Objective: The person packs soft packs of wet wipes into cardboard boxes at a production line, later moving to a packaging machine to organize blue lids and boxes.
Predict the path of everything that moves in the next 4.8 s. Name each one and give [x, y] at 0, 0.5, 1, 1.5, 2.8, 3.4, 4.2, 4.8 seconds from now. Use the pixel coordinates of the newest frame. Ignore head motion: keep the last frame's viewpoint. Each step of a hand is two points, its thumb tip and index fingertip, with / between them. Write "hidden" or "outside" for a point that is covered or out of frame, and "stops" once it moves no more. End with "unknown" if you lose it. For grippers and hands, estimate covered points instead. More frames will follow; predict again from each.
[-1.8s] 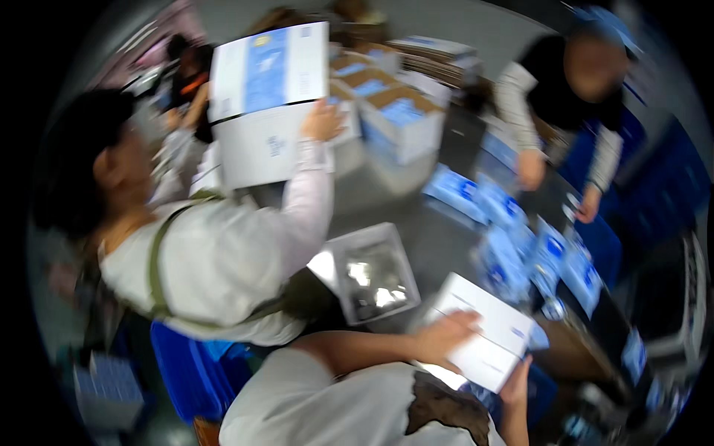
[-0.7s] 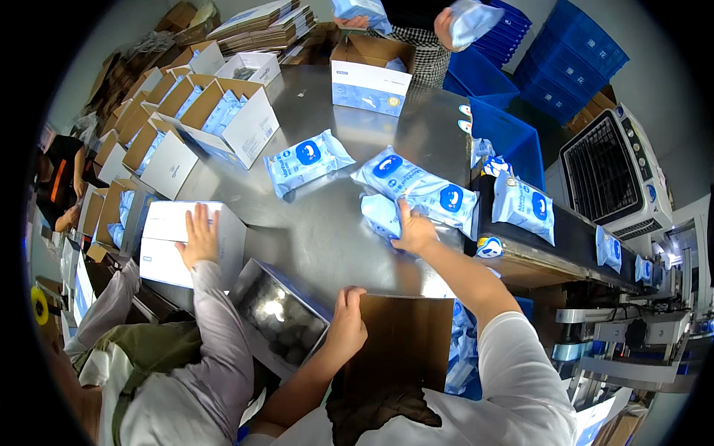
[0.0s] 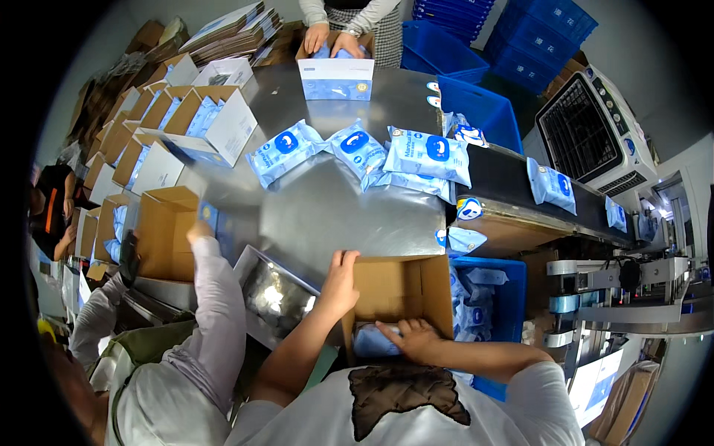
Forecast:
blue wet wipes pack: [377, 340] [394, 336] stops
blue wet wipes pack: [430, 156] [423, 156] [402, 199] [489, 245] [477, 300] [412, 282] [399, 284] [399, 284]
blue wet wipes pack: [415, 184] [415, 184] [372, 213] [385, 186] [399, 268] [412, 310] [397, 308] [397, 308]
left hand: [349, 282]/[357, 253] [373, 213]/[370, 219] [387, 198]/[366, 182] [350, 169]/[375, 166] [382, 296]/[382, 260] [394, 327]/[411, 296] [309, 296]/[307, 288] [365, 328]/[356, 301]
right hand: [407, 352]/[380, 326] [423, 139]/[435, 137] [417, 209]/[411, 197] [517, 265]/[490, 237] [460, 321]/[483, 293] [421, 295]/[403, 256] [404, 302]/[404, 279] [372, 310]/[371, 306]

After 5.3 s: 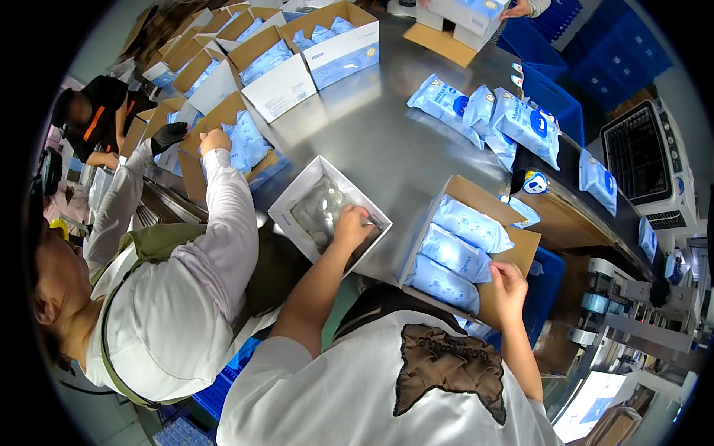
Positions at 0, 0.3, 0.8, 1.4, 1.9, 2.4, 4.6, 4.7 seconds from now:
white and blue cardboard box: [469, 252] [469, 252] [474, 253] [471, 252] [473, 252] [472, 233] [270, 106] [270, 106]
white and blue cardboard box: hidden [586, 406] [586, 406] [586, 406] [586, 406] [586, 406] [590, 409] [576, 422]
left hand: [368, 225]/[365, 217] [373, 229]/[368, 217] [371, 223]/[364, 213] [376, 218]/[366, 204] [379, 198]/[376, 190] [438, 223]/[444, 211] [456, 274]/[467, 264] [448, 279]/[459, 268]
right hand: [494, 269]/[494, 266] [523, 297]/[523, 293] [490, 304]/[505, 282] [492, 302]/[506, 280] [492, 302]/[505, 281] [490, 287]/[489, 282] [567, 397]/[573, 395] [557, 408]/[563, 407]

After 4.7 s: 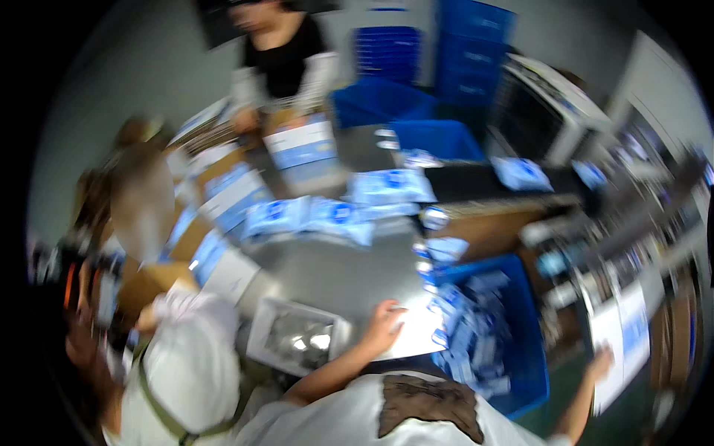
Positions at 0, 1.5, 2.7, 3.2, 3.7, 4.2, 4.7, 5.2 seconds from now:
white and blue cardboard box: [620, 346] [382, 292] [378, 268] [391, 299] [390, 303] [398, 299] stops
blue wet wipes pack: hidden hidden [380, 179] [380, 179] [346, 183] [406, 338] stops
blue wet wipes pack: hidden hidden [505, 164] [505, 164] [505, 164] [505, 164] [372, 185] [379, 294]
left hand: [403, 325]/[405, 312] [388, 250]/[351, 233] [371, 299]/[343, 260] [349, 272]/[339, 261] [345, 288]/[343, 269] [349, 280]/[343, 264] [335, 225]/[342, 206] [323, 219]/[314, 206]
right hand: [599, 351]/[604, 346] [520, 283]/[511, 277] [445, 279]/[444, 275] [429, 331]/[414, 330] [359, 198]/[347, 171] [406, 338]/[388, 331] [386, 201]/[367, 166] [421, 293]/[373, 268]

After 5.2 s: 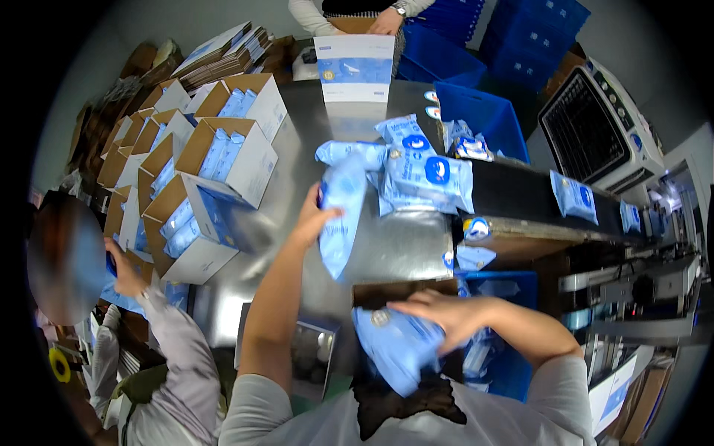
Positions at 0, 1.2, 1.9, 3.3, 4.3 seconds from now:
white and blue cardboard box: [407, 323] [407, 323] [417, 327] [411, 353] [411, 353]
blue wet wipes pack: [341, 214] [406, 310] stops
small clear round sticker: hidden hidden hidden [411, 356] [436, 356]
left hand: [339, 217]/[330, 190] [393, 348]/[399, 341] [323, 341]/[318, 336] [368, 355]/[363, 352] [400, 358]/[391, 341]
right hand: [444, 352]/[394, 305] [427, 346]/[424, 334] [457, 334]/[460, 313] [424, 345]/[423, 342] [445, 347]/[443, 344]

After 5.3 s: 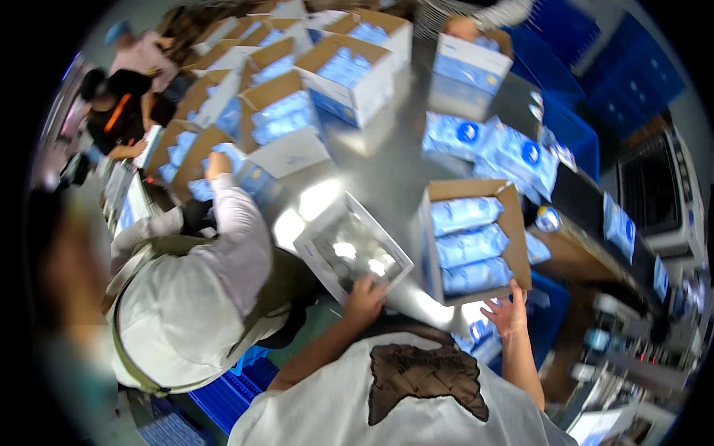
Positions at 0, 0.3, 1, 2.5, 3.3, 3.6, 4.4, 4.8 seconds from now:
white and blue cardboard box: [474, 240] [398, 151] [331, 163] stops
white and blue cardboard box: hidden hidden hidden outside outside outside [606, 435] [548, 297]
small white box of clear discs: [353, 250] [349, 251] [349, 256] [395, 265] hidden hidden [370, 267] [370, 267]
left hand: [382, 299]/[385, 283] [381, 301]/[390, 288] [393, 294]/[398, 280] [400, 282]/[406, 263] [515, 326]/[533, 319] [567, 403]/[581, 405] [581, 392]/[599, 364] [526, 243]/[511, 220]
right hand: [506, 287]/[515, 281] [438, 189]/[438, 190] [584, 354]/[596, 349] outside outside outside outside/[568, 445] [582, 351]/[576, 343]

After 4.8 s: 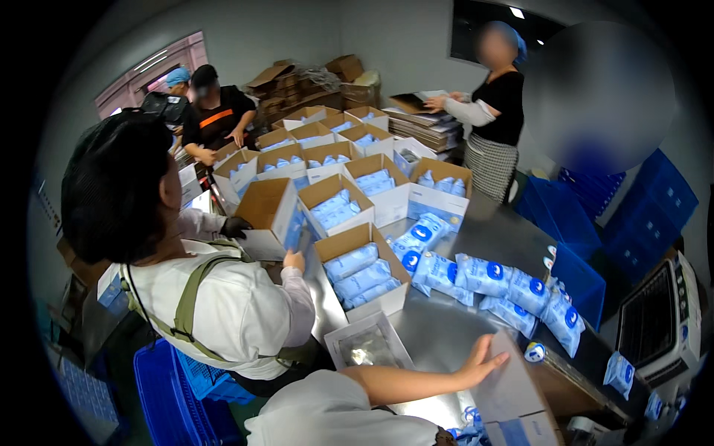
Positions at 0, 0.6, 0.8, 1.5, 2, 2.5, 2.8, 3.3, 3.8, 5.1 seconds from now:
white and blue cardboard box: [515, 396] [487, 380] [483, 380] [470, 374] [495, 385] [456, 395] stops
blue wet wipes pack: hidden hidden hidden [507, 309] [507, 309] [507, 309] [488, 325] [496, 358] [461, 404] [438, 414]
blue wet wipes pack: hidden hidden hidden hidden hidden hidden hidden [502, 306] [502, 306] [477, 326]
left hand: [505, 355]/[497, 340] [479, 359]/[467, 324] [482, 366]/[466, 326] [453, 393]/[468, 350] [439, 358]/[446, 379] [452, 343]/[455, 339] [462, 349]/[452, 343] [466, 341]/[460, 337] [463, 344]/[457, 339] [471, 296]/[458, 310]
right hand: outside [517, 412]/[523, 400] [480, 438]/[489, 410] [503, 404]/[491, 398] [509, 426]/[516, 415] [508, 374]/[509, 363] [489, 328]/[490, 325] [485, 404]/[502, 371] [464, 427]/[467, 402] [486, 331]/[478, 330]

